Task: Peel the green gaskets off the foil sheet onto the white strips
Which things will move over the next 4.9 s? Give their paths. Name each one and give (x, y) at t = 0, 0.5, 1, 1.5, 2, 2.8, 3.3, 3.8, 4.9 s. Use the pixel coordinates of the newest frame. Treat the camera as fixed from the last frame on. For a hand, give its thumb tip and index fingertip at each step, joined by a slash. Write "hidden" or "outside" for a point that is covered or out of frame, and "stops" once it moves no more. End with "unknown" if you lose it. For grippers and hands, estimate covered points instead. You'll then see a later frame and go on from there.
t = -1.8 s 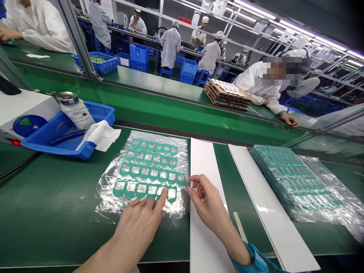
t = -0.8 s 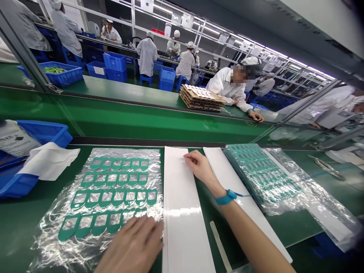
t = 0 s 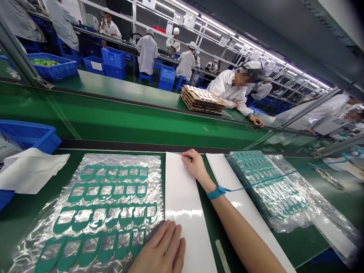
small clear film piece: hidden hidden hidden hidden (177, 155) (161, 202) (149, 214) stops
left hand: (187, 267)/(186, 240) outside/(187, 240) outside/(186, 239) outside/(185, 240) outside/(184, 239) outside/(170, 266) (142, 258)/(156, 230) (146, 264)/(155, 233) (144, 263)/(156, 234)
right hand: (183, 158)/(180, 156) (183, 158)/(181, 158) (183, 158)/(181, 157) (182, 156)/(182, 158) (180, 156)/(181, 158) (162, 200)/(167, 200) (148, 210)/(155, 213) (147, 210)/(152, 214) (149, 209)/(152, 216)

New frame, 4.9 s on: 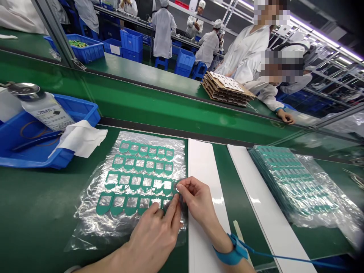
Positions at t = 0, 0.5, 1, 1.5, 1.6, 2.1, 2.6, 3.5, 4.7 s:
left hand: (172, 224)/(181, 204) (173, 223)/(181, 204) (172, 224)/(181, 203) (173, 219)/(180, 203) (175, 219)/(180, 203) (174, 219)/(180, 203) (178, 215)/(181, 203) (206, 242)/(206, 220) (209, 248)/(205, 222)
right hand: (178, 183)/(179, 189) (177, 184)/(179, 189) (178, 183)/(178, 189) (178, 184)/(178, 189) (178, 184)/(178, 187) (185, 183)/(184, 182) (184, 182)/(186, 176) (206, 145)/(202, 143) (199, 141)/(197, 143)

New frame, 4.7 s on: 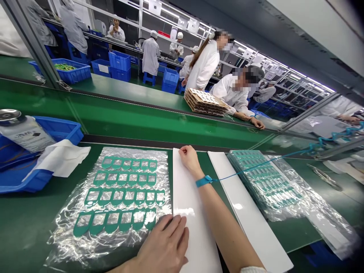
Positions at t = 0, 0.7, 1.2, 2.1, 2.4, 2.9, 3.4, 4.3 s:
small clear film piece: hidden hidden hidden (184, 150) (180, 153) (156, 196) (142, 217) (120, 221)
left hand: (192, 256)/(187, 229) (191, 256)/(188, 228) (191, 257)/(188, 229) (191, 257)/(189, 228) (192, 261)/(187, 230) (142, 245)/(154, 226) (116, 253)/(129, 228) (103, 262)/(125, 232)
right hand: (182, 151)/(180, 153) (183, 152)/(180, 151) (182, 151)/(180, 153) (184, 147)/(185, 149) (180, 150)/(183, 152) (156, 189)/(163, 192) (142, 209)/(149, 215) (119, 217)/(128, 223)

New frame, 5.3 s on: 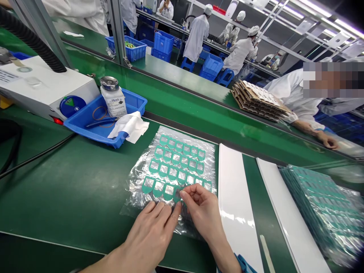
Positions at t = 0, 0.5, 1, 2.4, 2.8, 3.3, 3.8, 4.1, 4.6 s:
left hand: (166, 219)/(182, 203) (164, 219)/(180, 200) (163, 217)/(180, 196) (174, 209)/(188, 194) (237, 238)/(234, 222) (233, 250)/(232, 220) (231, 250)/(232, 219) (234, 251)/(233, 219) (238, 253)/(234, 219)
right hand: (180, 190)/(183, 197) (181, 190)/(183, 198) (181, 189)/(182, 197) (228, 203)/(223, 206) (243, 164)/(247, 167) (251, 164)/(250, 166) (245, 164)/(244, 163) (234, 155)/(228, 153) (231, 155)/(228, 154)

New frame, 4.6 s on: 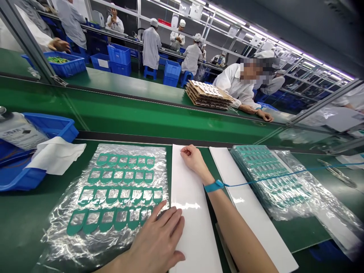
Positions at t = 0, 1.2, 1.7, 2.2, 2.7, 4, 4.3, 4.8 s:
small clear film piece: hidden hidden (181, 149) (167, 166) (103, 225) (100, 221) stops
left hand: (190, 258)/(186, 220) (190, 256)/(185, 220) (188, 257)/(185, 219) (182, 267)/(177, 229) (94, 265)/(104, 235) (86, 269)/(108, 233) (88, 269)/(109, 231) (84, 272)/(108, 235)
right hand: (184, 153)/(181, 153) (183, 155)/(181, 152) (182, 152)/(184, 153) (166, 163)/(171, 164) (99, 218)/(114, 218) (100, 216)/(111, 221) (99, 216)/(110, 220) (102, 215)/(110, 220)

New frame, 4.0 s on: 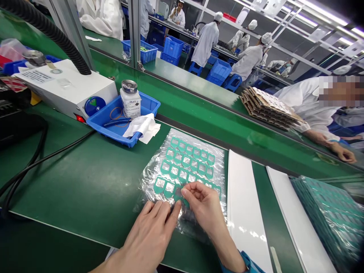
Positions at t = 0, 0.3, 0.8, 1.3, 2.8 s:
white glossy backing strip: (245, 212) (245, 212) (245, 212) (245, 212) (236, 219)
left hand: (161, 222)/(181, 203) (162, 222)/(181, 203) (161, 223)/(181, 205) (160, 214)/(178, 193) (182, 207)/(188, 190)
right hand: (181, 188)/(184, 195) (181, 187)/(183, 194) (181, 187)/(182, 194) (182, 188)/(184, 188) outside/(236, 269)

